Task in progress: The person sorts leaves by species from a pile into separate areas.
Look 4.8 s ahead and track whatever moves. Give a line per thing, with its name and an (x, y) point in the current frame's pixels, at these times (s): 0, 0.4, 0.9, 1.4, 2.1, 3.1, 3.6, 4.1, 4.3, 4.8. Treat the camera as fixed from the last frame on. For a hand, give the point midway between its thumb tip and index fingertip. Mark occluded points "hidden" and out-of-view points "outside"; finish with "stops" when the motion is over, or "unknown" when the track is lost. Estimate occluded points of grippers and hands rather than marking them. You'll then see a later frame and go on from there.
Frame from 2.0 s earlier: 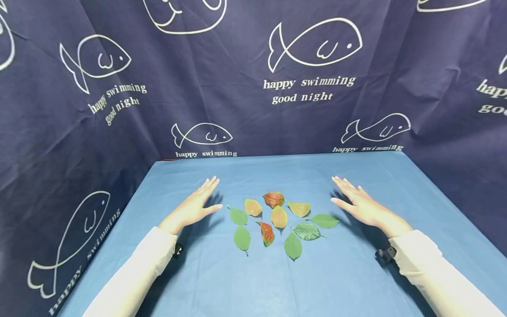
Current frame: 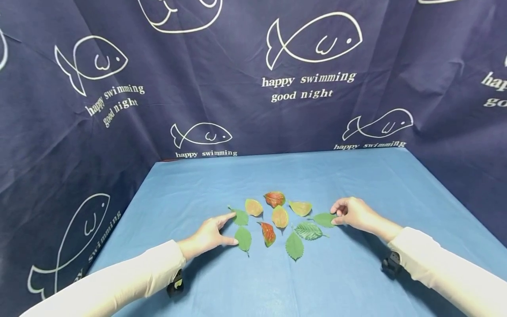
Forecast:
light green oval leaf: (325, 220) (325, 220) (325, 220) (325, 220) (325, 220) (329, 219) (323, 207) (320, 195) (320, 191) (315, 182)
right hand: (337, 220) (338, 221) (338, 220) (337, 221) (336, 220) (340, 216) (336, 206) (335, 194) (334, 191) (331, 184)

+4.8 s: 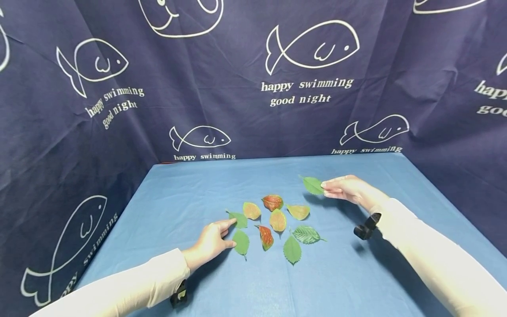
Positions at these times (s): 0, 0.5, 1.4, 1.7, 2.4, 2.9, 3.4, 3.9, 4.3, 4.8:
light green oval leaf: (313, 186) (314, 177) (314, 165) (315, 164) (313, 165) stops
right hand: (329, 187) (328, 180) (327, 168) (327, 167) (324, 168) (325, 169) (326, 169) (327, 170) (329, 171) (326, 173)

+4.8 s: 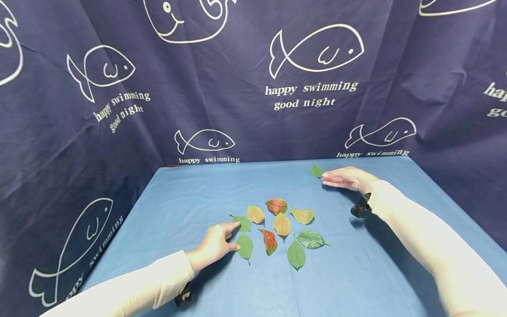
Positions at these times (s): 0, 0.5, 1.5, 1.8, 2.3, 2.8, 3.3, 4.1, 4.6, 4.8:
dark green veined leaf: (311, 239) (311, 239) (311, 239) (311, 239) (311, 239) (311, 239) (311, 240) (309, 236) (305, 220) (303, 215)
right hand: (330, 177) (328, 180) (320, 204) (320, 209) (319, 222) (317, 232) (318, 236) (317, 232) (313, 218) (311, 211)

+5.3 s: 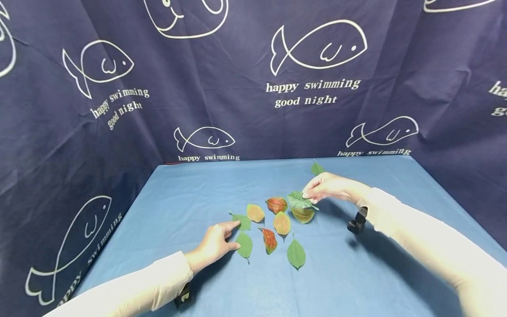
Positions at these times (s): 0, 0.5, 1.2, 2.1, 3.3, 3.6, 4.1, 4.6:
dark green veined leaf: (299, 201) (298, 187) (295, 176) (296, 167) stops
right hand: (309, 198) (307, 185) (304, 174) (305, 165) (308, 164) (308, 163) (312, 159) (315, 156)

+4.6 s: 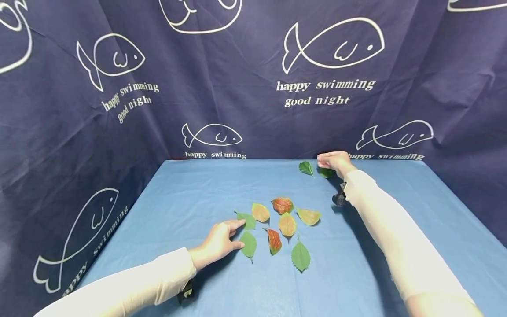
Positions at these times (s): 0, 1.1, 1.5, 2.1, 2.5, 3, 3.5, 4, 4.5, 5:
right hand: (324, 157) (313, 166) (309, 175) (309, 183) (309, 191) (308, 209) (307, 229) (309, 239) (309, 250) (310, 252)

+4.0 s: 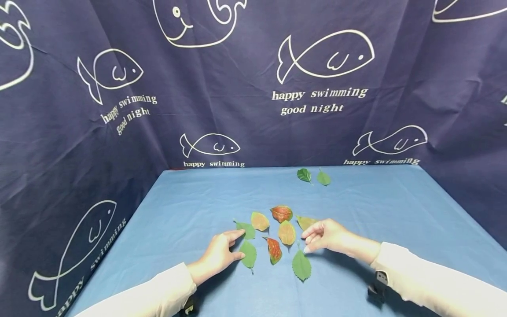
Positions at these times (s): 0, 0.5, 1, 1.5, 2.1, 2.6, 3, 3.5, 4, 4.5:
light green serrated leaf: (302, 266) (302, 266) (302, 266) (302, 267) (304, 267) (303, 250) (302, 233) (305, 208) (302, 196) (302, 185)
right hand: (308, 245) (308, 257) (309, 259) (308, 260) (309, 260) (307, 241) (307, 225) (312, 201) (309, 189) (310, 179)

